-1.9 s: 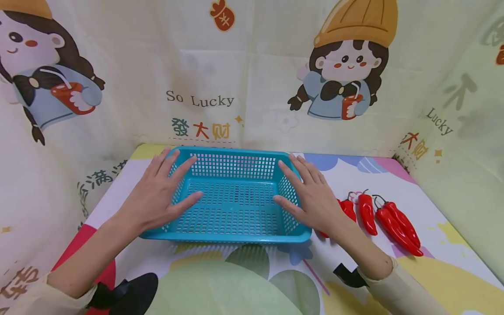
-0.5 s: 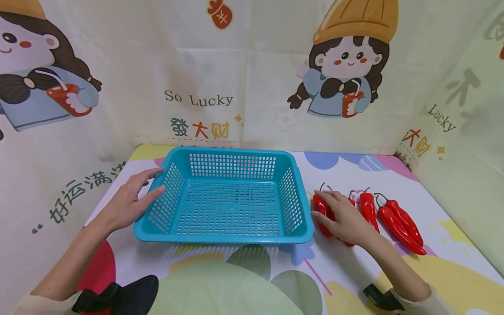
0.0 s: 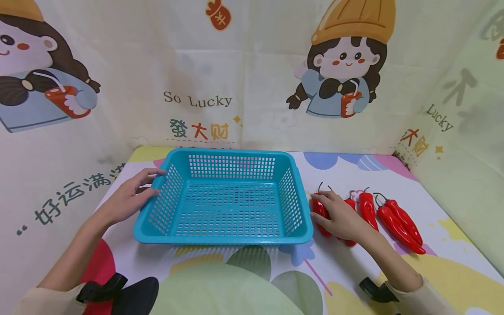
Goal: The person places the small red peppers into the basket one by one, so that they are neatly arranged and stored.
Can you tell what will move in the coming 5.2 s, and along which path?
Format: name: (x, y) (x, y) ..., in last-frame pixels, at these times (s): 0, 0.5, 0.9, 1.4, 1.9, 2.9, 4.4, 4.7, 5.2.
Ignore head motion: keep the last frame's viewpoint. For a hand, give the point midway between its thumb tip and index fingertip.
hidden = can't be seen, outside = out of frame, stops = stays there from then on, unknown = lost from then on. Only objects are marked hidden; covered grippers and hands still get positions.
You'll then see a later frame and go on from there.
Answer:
small red pepper: (321, 214) (319, 214) (317, 213) (316, 214) (319, 200) (295, 179) (233, 171) (222, 174) (208, 173)
right hand: (313, 209) (312, 211) (310, 211) (310, 209) (317, 194) (289, 174) (225, 161) (212, 164) (197, 162)

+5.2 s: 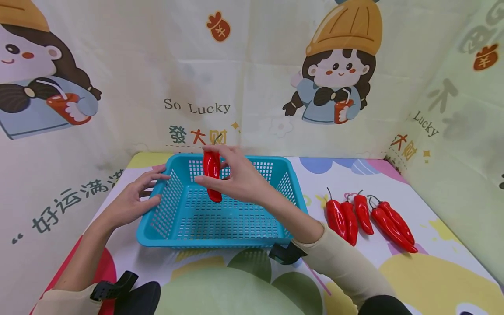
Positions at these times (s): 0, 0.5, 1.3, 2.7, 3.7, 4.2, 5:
small red pepper: (213, 174) (202, 180) (198, 200) (195, 207) stops
right hand: (199, 165) (189, 170) (188, 192) (196, 186) (221, 194) (241, 194) (284, 188)

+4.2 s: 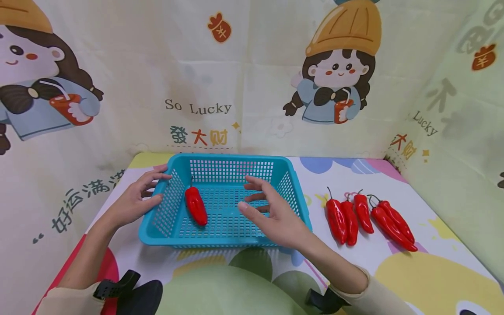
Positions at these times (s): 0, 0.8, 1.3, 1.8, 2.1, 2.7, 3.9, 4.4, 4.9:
right hand: (242, 193) (285, 187) (309, 185) (325, 187) (331, 193) (336, 204) (329, 215) (326, 215) (326, 211)

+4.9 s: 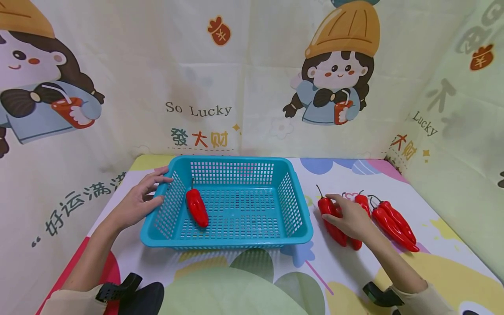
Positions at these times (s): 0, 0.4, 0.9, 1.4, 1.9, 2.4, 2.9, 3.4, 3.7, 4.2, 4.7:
small red pepper: (331, 220) (331, 215) (330, 207) (327, 195) (317, 188) (302, 184) (289, 181) (278, 182) (270, 183) (255, 185) (241, 183)
right hand: (327, 211) (328, 203) (329, 193) (328, 182) (319, 174) (305, 169) (290, 167) (278, 168) (269, 169) (253, 169) (238, 166)

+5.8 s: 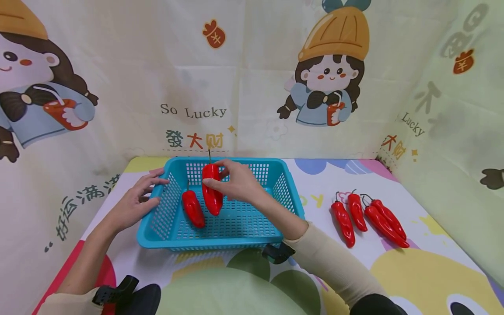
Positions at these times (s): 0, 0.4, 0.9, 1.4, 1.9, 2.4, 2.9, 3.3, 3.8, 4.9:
small red pepper: (212, 189) (209, 192) (207, 196) (209, 204) (207, 211) stops
right hand: (208, 175) (204, 178) (204, 185) (207, 195) (208, 197) (209, 187) (208, 176) (218, 179) (233, 181) (274, 177)

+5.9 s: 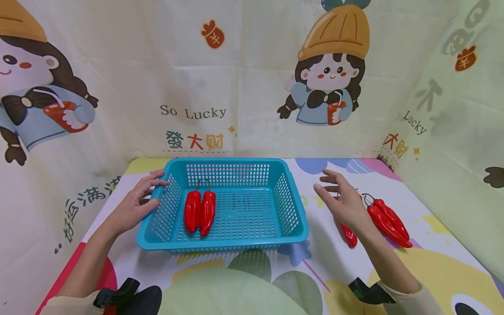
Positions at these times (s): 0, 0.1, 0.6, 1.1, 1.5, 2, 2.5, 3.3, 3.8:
small red pepper: (347, 231) (347, 231) (347, 231) (347, 231) (347, 231) (347, 231) (345, 224) stops
right hand: (320, 180) (323, 181) (330, 187) (337, 192) (340, 201) (340, 208) (341, 215) stops

